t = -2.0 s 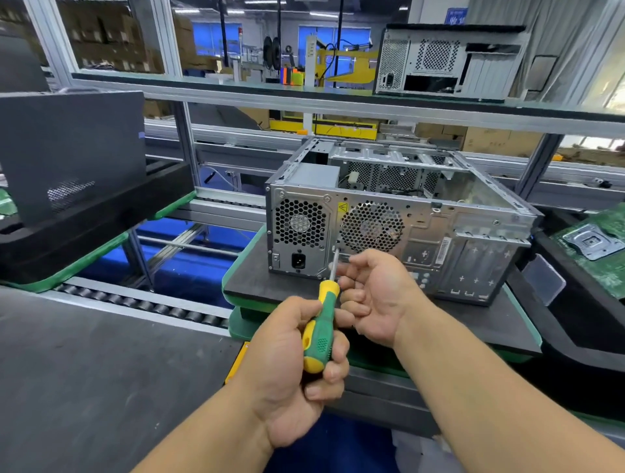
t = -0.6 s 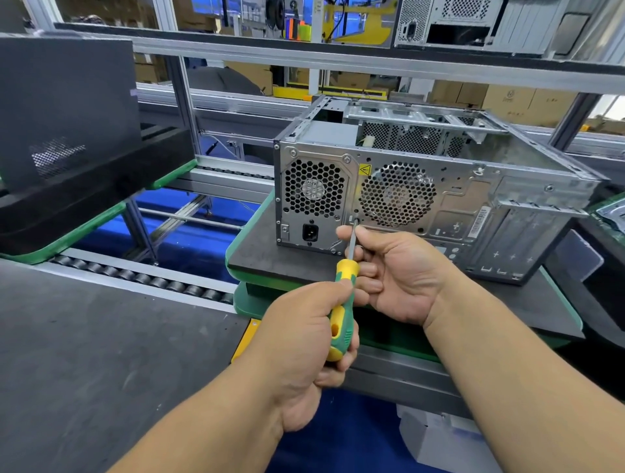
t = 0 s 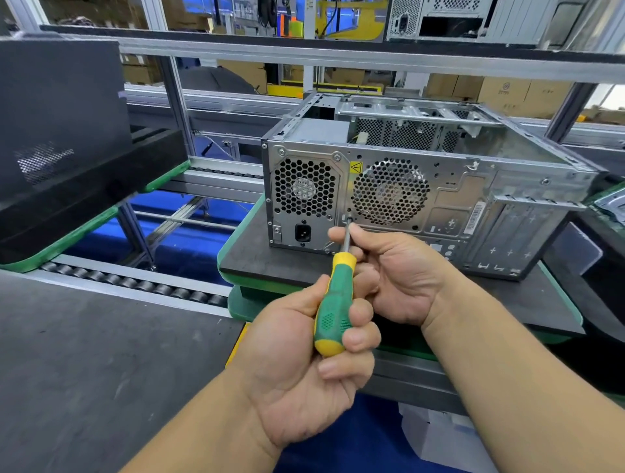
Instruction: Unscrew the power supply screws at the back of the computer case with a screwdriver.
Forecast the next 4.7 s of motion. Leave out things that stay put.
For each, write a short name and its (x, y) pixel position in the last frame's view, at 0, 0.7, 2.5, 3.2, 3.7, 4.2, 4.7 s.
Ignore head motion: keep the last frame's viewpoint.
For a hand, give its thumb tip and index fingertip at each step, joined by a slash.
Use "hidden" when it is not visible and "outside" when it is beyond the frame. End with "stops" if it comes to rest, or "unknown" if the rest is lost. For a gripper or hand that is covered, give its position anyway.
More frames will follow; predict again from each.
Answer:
left hand: (337, 277)/(378, 284) (339, 269)/(381, 291) (362, 270)/(379, 292) (344, 258)/(369, 291) (348, 269)/(380, 280) (360, 278)/(365, 308) (350, 255)/(370, 302)
right hand: (348, 227)/(328, 237) (343, 230)/(329, 241) (340, 231)/(327, 244) (335, 223)/(335, 244) (343, 227)/(328, 247) (339, 223)/(330, 246) (334, 218)/(340, 244)

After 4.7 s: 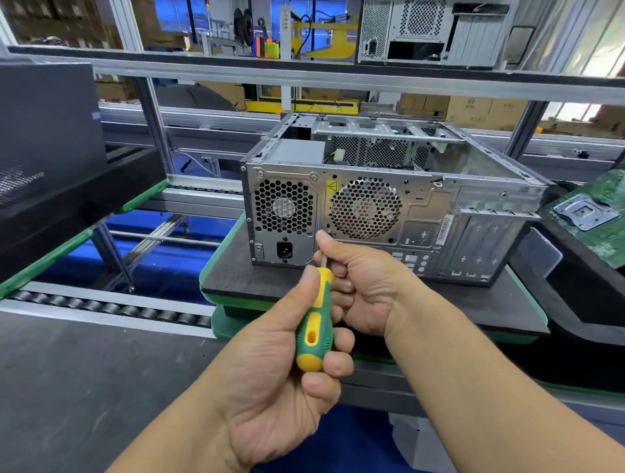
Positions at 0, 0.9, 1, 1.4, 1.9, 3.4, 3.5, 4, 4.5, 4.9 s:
green and yellow screwdriver: (317, 306) (318, 310) (319, 307) (313, 309) (311, 308) (306, 309) (307, 308) (311, 312) (307, 312) (303, 309)
left hand: (328, 272)/(350, 315) (340, 290)/(347, 311) (330, 284)/(355, 308) (317, 277)/(349, 300) (318, 290)/(344, 308) (313, 289)/(336, 303) (314, 289)/(338, 300) (325, 289)/(341, 310) (312, 292)/(334, 310) (307, 289)/(330, 305)
right hand: (314, 235)/(320, 260) (312, 236)/(319, 263) (316, 236)/(314, 261) (317, 246)/(314, 262) (326, 237)/(306, 250) (324, 246)/(303, 246) (322, 245)/(303, 246) (319, 237)/(316, 247) (327, 238)/(313, 242) (324, 241)/(319, 242)

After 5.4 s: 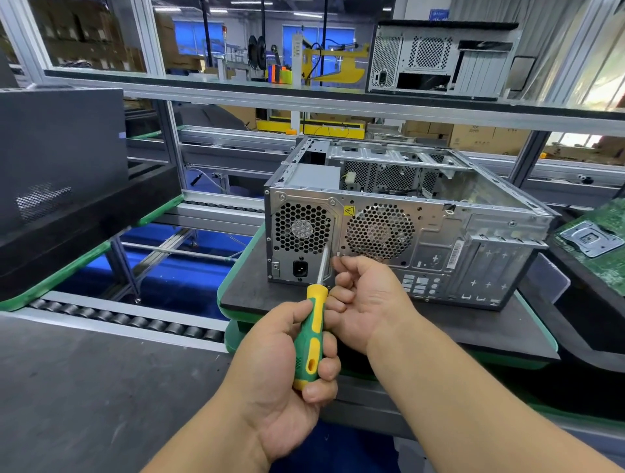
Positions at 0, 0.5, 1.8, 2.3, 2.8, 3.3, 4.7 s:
green and yellow screwdriver: (312, 322) (329, 360) (412, 350) (434, 349) (421, 343) (424, 337) (432, 348)
left hand: (314, 306)/(333, 320) (327, 354)/(353, 358) (411, 347)/(436, 363) (437, 341)/(450, 351) (432, 339)/(434, 344) (431, 325)/(446, 339) (442, 318)/(465, 350)
right hand: (337, 261)/(330, 261) (357, 274)/(355, 276) (405, 264)/(405, 273) (407, 268)/(391, 294) (402, 271)/(388, 297) (405, 269)/(390, 293) (393, 268)/(410, 295)

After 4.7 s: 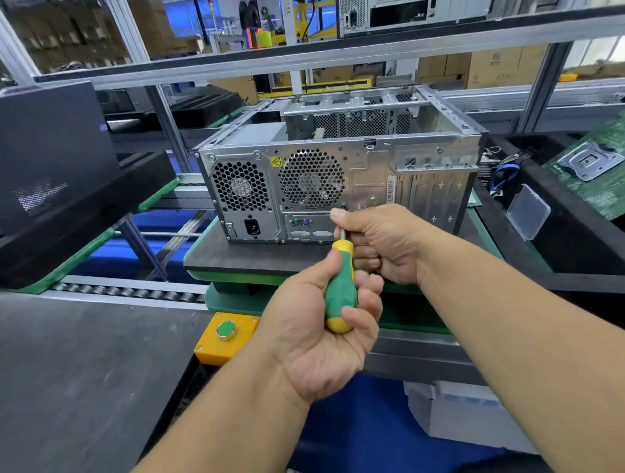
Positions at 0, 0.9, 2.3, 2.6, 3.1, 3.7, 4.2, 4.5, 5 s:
green and yellow screwdriver: (341, 278) (336, 272) (332, 270) (331, 271) (339, 268) (338, 267) (337, 265) (333, 267) (333, 272)
left hand: (351, 250)/(371, 276) (350, 272)/(366, 275) (334, 262)/(358, 276) (338, 246)/(355, 279) (340, 258)/(367, 270) (342, 250)/(373, 269) (338, 257)/(371, 266) (339, 247)/(364, 266) (341, 247)/(364, 274)
right hand: (329, 213)/(342, 236) (328, 210)/(336, 234) (355, 95)/(372, 134) (319, 134)/(342, 141) (327, 137)/(337, 163) (328, 138)/(331, 143) (335, 143)/(328, 136) (341, 144)/(337, 142) (337, 146)/(328, 138)

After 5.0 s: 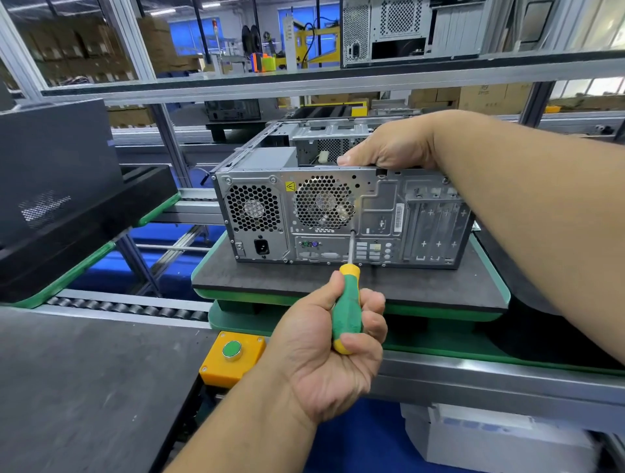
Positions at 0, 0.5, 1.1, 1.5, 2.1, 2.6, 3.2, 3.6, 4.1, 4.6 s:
green and yellow screwdriver: (348, 296) (347, 292) (345, 293) (354, 295) (357, 295) (356, 294) (352, 292) (332, 301) (313, 303) (298, 307)
black cooling fan: (324, 202) (326, 201) (354, 143) (624, 32) outside outside outside stops
left hand: (354, 272)/(378, 299) (361, 267)/(371, 301) (354, 280)/(376, 288) (363, 282)/(382, 289) (372, 284)/(383, 289) (371, 284)/(384, 286) (365, 278)/(378, 286) (340, 283)/(358, 297) (318, 284)/(339, 303) (302, 285)/(326, 309)
right hand: (346, 173)/(337, 164) (345, 171)/(340, 163) (391, 133)/(374, 137) outside outside outside (359, 251)/(350, 263) (356, 234)/(329, 244) (347, 236)/(336, 237) (341, 233)/(342, 236)

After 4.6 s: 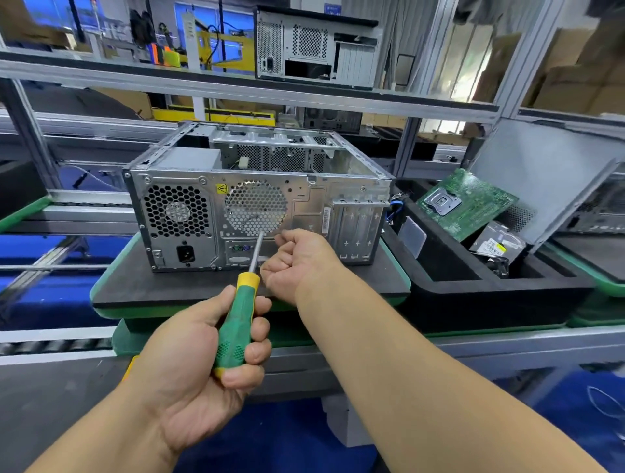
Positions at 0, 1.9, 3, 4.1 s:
green and yellow screwdriver: (240, 310) (236, 294) (436, 213) (310, 231)
left hand: (243, 287)/(270, 308) (229, 297)/(249, 298) (438, 240)/(438, 227) (336, 223)/(307, 244)
right hand: (273, 236)/(275, 238) (282, 243)/(266, 236) (410, 214)/(407, 211) (416, 178)/(416, 174)

